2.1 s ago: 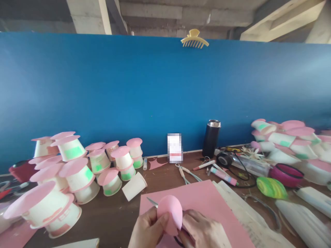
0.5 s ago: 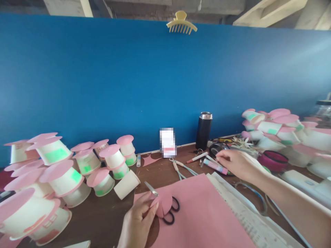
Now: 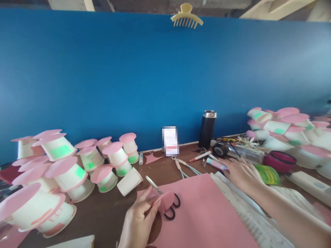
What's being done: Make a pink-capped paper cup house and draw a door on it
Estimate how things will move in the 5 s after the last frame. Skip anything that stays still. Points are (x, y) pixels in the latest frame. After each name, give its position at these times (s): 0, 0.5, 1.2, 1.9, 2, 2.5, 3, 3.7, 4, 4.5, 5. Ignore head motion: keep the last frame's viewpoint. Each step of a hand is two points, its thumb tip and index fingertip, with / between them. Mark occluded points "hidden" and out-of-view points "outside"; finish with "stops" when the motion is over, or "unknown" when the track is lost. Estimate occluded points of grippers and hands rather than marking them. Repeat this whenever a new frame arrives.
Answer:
pink paper circle: (165, 202) (163, 197) (149, 188) (153, 206) (152, 210) (158, 223) (160, 226) (155, 221) stops
glue tube with pink end: (217, 165) (216, 157) (179, 201) (173, 228) (172, 231) (172, 238) (169, 241) (162, 219) (160, 222) (162, 217) (167, 224)
left hand: (157, 201)/(160, 196) (155, 198)/(161, 193) (145, 190)/(143, 206) (149, 212)/(152, 196) (148, 218)/(152, 198) (155, 237)/(161, 222) (157, 220)/(158, 228) (153, 215)/(155, 224) (151, 217)/(156, 223) (153, 215)/(153, 227) (152, 216)/(152, 227)
right hand: (225, 167)/(219, 160) (222, 166)/(221, 158) (183, 182)/(180, 190) (164, 203)/(170, 222) (163, 205)/(172, 228) (160, 214)/(168, 233) (159, 214)/(173, 236) (162, 218)/(161, 208) (159, 224)/(158, 215) (158, 219)/(161, 212) (159, 223)/(169, 217)

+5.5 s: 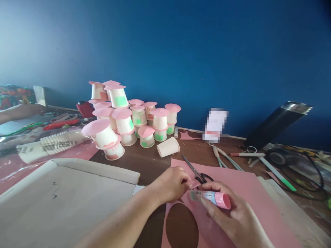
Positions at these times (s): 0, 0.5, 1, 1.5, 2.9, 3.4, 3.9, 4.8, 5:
pink paper circle: (191, 187) (192, 189) (192, 191) (190, 193) (191, 191) (191, 191) (190, 191) (188, 194) (188, 194)
glue tube with pink end: (210, 198) (212, 203) (216, 204) (221, 198) (214, 204) (221, 203) (210, 213) (209, 202) (208, 202)
left hand: (189, 184)/(189, 192) (190, 183)/(183, 191) (190, 184)/(183, 191) (190, 185)/(184, 193) (194, 184)/(182, 192) (192, 185)/(185, 193) (190, 185)/(182, 190) (189, 184)/(182, 191) (189, 184)/(184, 192)
right hand: (203, 195)/(200, 188) (204, 202)/(200, 196) (207, 199)/(206, 200) (214, 195)/(212, 192) (205, 200)/(205, 201) (212, 195)/(212, 196) (209, 213)/(199, 211) (205, 203)/(200, 196) (204, 204)/(199, 195)

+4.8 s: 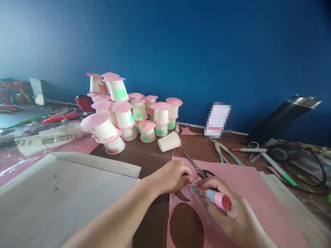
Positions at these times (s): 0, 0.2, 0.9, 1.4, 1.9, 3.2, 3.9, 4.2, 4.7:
glue tube with pink end: (210, 196) (209, 195) (216, 192) (209, 192) (218, 190) outside (294, 166) (276, 171) (273, 166)
right hand: (206, 197)/(202, 190) (205, 197)/(200, 189) (213, 189)/(208, 187) (203, 189)/(200, 186) (216, 187)/(213, 185) outside/(330, 161) (288, 173)/(291, 157) (271, 176)/(275, 162) (270, 170)/(273, 156)

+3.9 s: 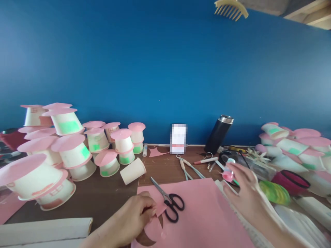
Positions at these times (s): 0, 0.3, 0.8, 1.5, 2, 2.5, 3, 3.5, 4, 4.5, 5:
pink paper circle: (156, 220) (156, 219) (156, 218) (155, 219) (155, 207) (164, 191) (161, 186) (166, 189) (167, 187) stops
glue tube with pink end: (229, 172) (224, 176) (221, 173) stops
left hand: (154, 208)/(148, 222) (154, 208)/(152, 222) (154, 208)/(152, 221) (152, 211)/(154, 221) (151, 201)/(161, 191) (155, 187)/(152, 199) (158, 193)/(156, 199) (160, 193)/(158, 201) (163, 194)/(163, 203) (163, 196)/(163, 205) (162, 197)/(164, 205)
right hand: (227, 179)/(227, 164) (222, 182)/(222, 168) (220, 177)/(220, 164) (165, 207)/(161, 197) (165, 206)/(163, 212) (174, 206)/(172, 198) (182, 192)/(181, 184) (172, 196)/(177, 214) (172, 195)/(179, 213) (171, 196)/(174, 211) (172, 197)/(172, 209)

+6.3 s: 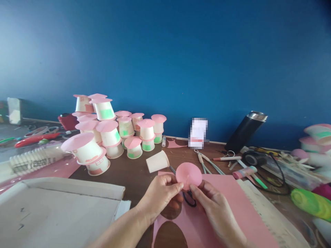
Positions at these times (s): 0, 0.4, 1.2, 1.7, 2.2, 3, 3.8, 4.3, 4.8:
pink paper circle: (189, 176) (189, 176) (189, 176) (188, 177) (187, 178) (191, 183) (193, 184) (192, 181) (197, 179)
left hand: (184, 182)/(184, 187) (183, 182)/(184, 186) (184, 182)/(185, 187) (189, 185)/(185, 185) (192, 186)/(183, 181) (194, 193)/(186, 185) (195, 192)/(186, 187) (192, 190)/(185, 182) (192, 190)/(189, 190)
right hand: (191, 184)/(193, 196) (190, 184)/(190, 193) (189, 185)/(190, 194) (189, 185)/(192, 198) (191, 184)/(187, 189) (191, 185)/(195, 202) (189, 185)/(188, 197) (188, 186)/(187, 194) (193, 182)/(190, 190)

